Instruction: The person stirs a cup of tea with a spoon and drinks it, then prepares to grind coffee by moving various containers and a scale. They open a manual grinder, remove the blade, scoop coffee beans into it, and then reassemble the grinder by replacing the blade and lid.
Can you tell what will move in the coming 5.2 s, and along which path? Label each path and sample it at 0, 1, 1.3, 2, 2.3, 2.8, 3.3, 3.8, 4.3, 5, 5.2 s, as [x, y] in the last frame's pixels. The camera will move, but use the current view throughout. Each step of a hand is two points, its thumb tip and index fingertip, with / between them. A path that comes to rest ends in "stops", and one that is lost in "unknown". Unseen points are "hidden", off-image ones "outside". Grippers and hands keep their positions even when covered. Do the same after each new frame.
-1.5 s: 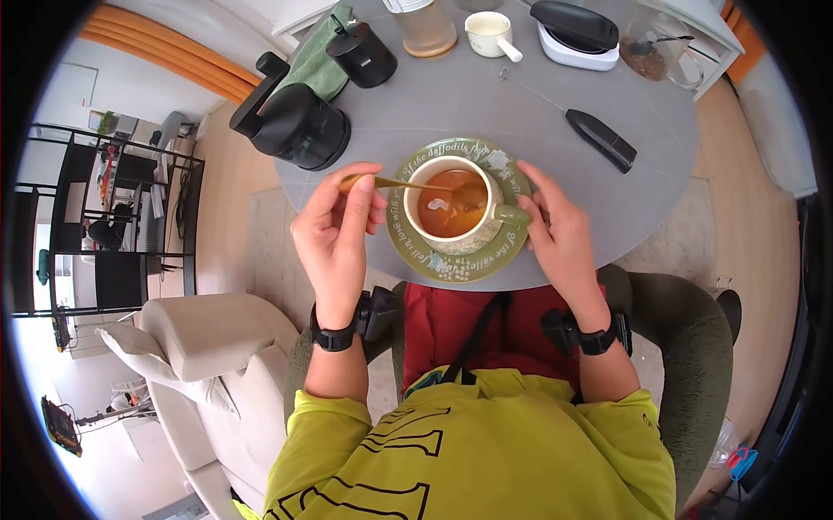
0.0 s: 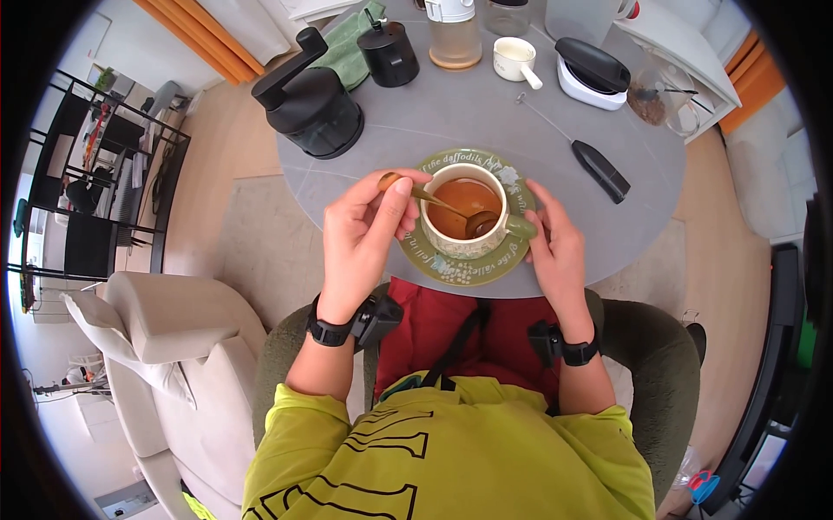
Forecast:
gold spoon: [440, 204] [440, 193] [428, 187] [434, 186] [412, 198] [435, 184] [424, 211] [436, 191] [432, 200] stops
left hand: [407, 185]/[424, 178] [400, 176]/[418, 168] [382, 180]/[396, 174] [400, 179]/[416, 176] [372, 182]/[382, 175] [399, 173]/[415, 169] [387, 192]/[400, 192] [402, 175]/[408, 159] [295, 400]/[296, 392] outside outside
right hand: [527, 219]/[529, 187] [529, 219]/[531, 186] [525, 220]/[529, 188] [528, 219]/[528, 186] [529, 219]/[528, 186] [530, 220]/[530, 187] [530, 220]/[530, 187] [529, 215]/[529, 188] [674, 370]/[675, 354] unknown

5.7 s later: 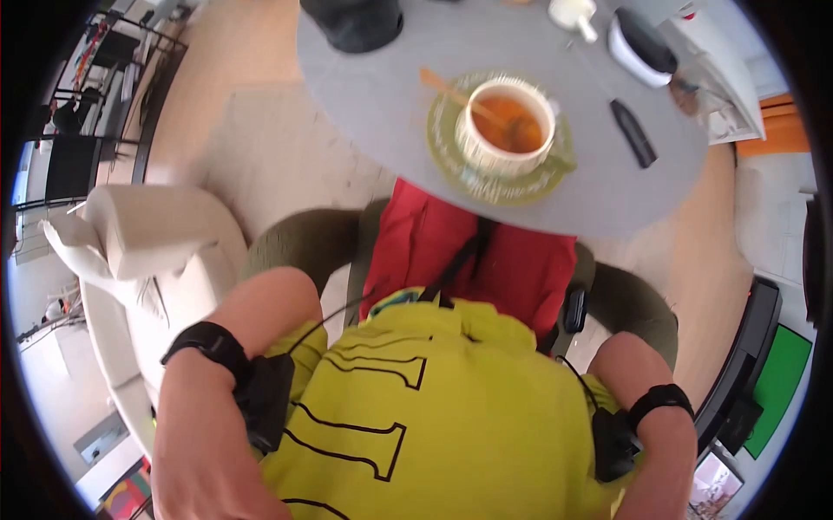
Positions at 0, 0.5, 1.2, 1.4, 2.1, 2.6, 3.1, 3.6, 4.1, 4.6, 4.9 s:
gold spoon: [478, 109] [478, 109] [478, 109] [478, 109] [460, 98] [455, 90] [473, 109] [475, 115] [484, 93] [495, 92] [455, 95]
left hand: outside [299, 505]/[338, 519] [362, 105]/[360, 78] [382, 119]/[379, 87] [417, 85]/[399, 50] [417, 81]/[399, 57] [429, 86]/[426, 56] [434, 85]/[448, 66] [455, 62]/[466, 61] [477, 60]/[485, 60] [427, 53]/[435, 59]
right hand: outside outside [612, 153]/[607, 141] [572, 142]/[569, 129] [573, 145]/[564, 143] [574, 146]/[565, 148] [559, 153]/[562, 156] [556, 155]/[565, 157] [565, 163]/[573, 165] [560, 164]/[569, 165] [552, 159]/[565, 160]

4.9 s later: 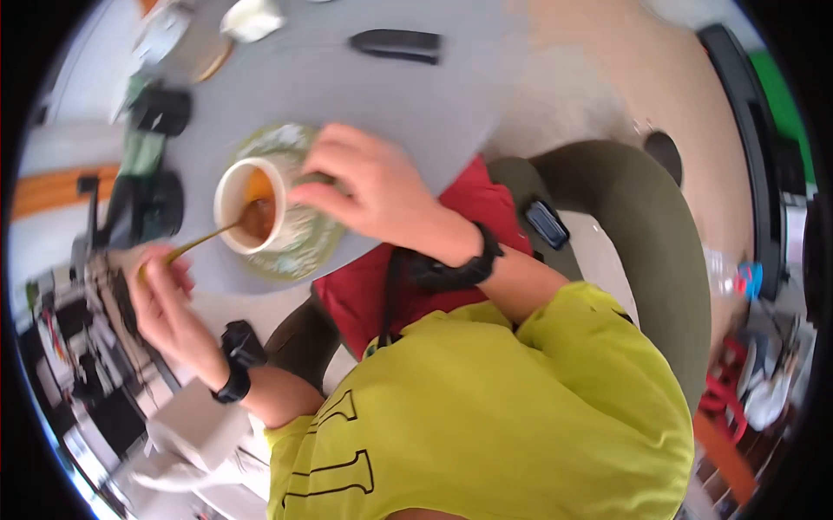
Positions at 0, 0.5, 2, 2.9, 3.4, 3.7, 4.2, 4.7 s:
gold spoon: [203, 239] [193, 220] [217, 223] [206, 216] [219, 234] [193, 231] [211, 213] [214, 243]
left hand: [151, 262]/[165, 244] [167, 243]/[172, 227] [179, 248]/[187, 230] [175, 244]/[178, 229] [181, 254]/[187, 240] [163, 256]/[167, 241] [178, 239]/[184, 224] [176, 257]/[183, 244]
right hand: [295, 201]/[313, 179] [299, 190]/[311, 176] stops

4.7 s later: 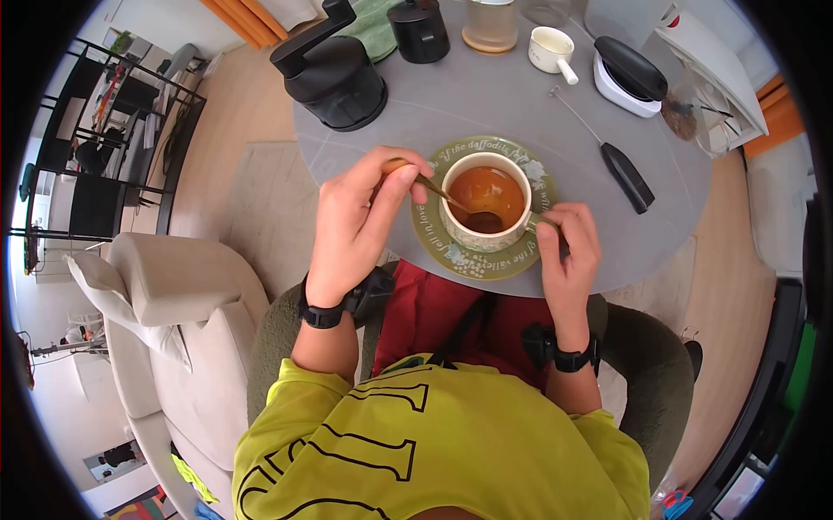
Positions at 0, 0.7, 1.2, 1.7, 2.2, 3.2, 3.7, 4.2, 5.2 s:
gold spoon: [441, 194] [439, 195] [434, 169] [456, 175] [450, 194] [446, 169] [455, 193] [439, 176] [399, 190]
left hand: [409, 171]/[424, 168] [404, 173]/[419, 168] [396, 160]/[410, 153] [417, 165]/[433, 159] [413, 174]/[430, 171] [409, 161]/[422, 157] [417, 172]/[433, 170] [399, 180]/[412, 166] [347, 192]/[365, 180]

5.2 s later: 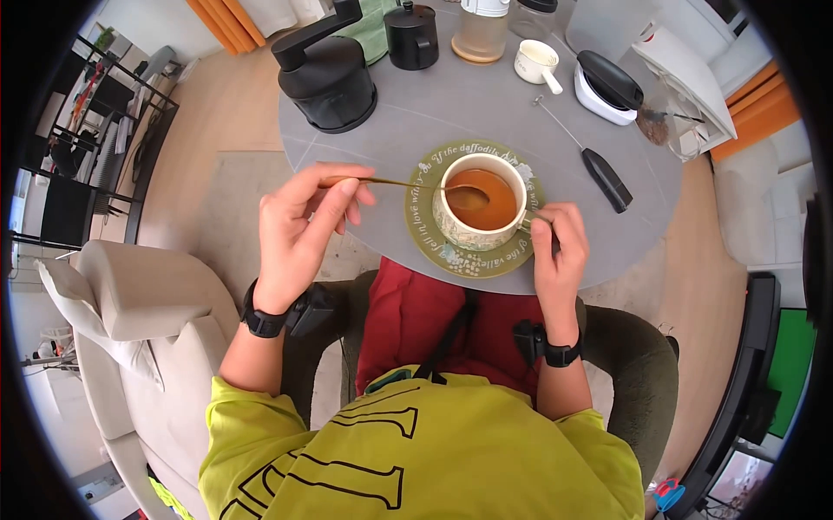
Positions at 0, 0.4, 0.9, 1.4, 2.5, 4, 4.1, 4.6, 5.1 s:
gold spoon: [406, 185] [413, 184] [422, 193] [424, 195] [387, 161] [368, 142] [374, 147] [382, 159] [377, 164]
floral teacup with green handle: [480, 201] [480, 201] [480, 201] [480, 201] [478, 200] [499, 230] [497, 246] [535, 235] [541, 202]
left hand: [353, 185]/[370, 174] [365, 187]/[384, 174] [367, 202]/[386, 187] [369, 206]/[389, 189] [312, 173]/[340, 163] [297, 167]/[318, 152] [299, 169]/[322, 155] [306, 171]/[326, 162] [308, 175]/[328, 166]
right hand: [529, 218]/[535, 220] [530, 217]/[535, 219] [531, 218]/[535, 219] [530, 218]/[534, 219] [539, 211]/[532, 244] [635, 246]/[619, 304] [649, 267]/[608, 314] [669, 270]/[647, 296] [701, 228]/[638, 264]

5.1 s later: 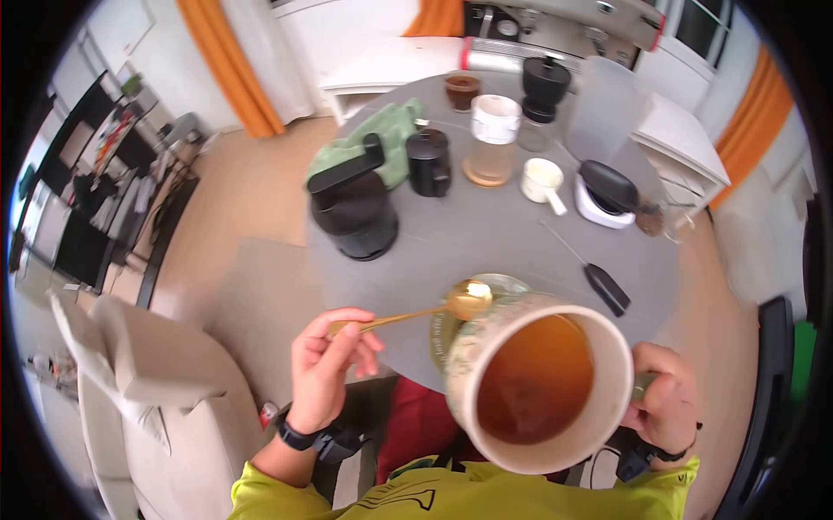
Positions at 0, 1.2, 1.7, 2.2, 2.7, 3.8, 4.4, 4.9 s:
floral teacup with green handle: [539, 381] [542, 388] [544, 385] [559, 367] [558, 379] [552, 365] [557, 366] [549, 374]
right hand: [656, 384]/[616, 397] [665, 400]/[633, 402] [640, 417]/[624, 398] [690, 378]/[638, 387] [675, 405]/[634, 398] [696, 370]/[637, 379] [697, 371]/[642, 383] [684, 386]/[633, 384]

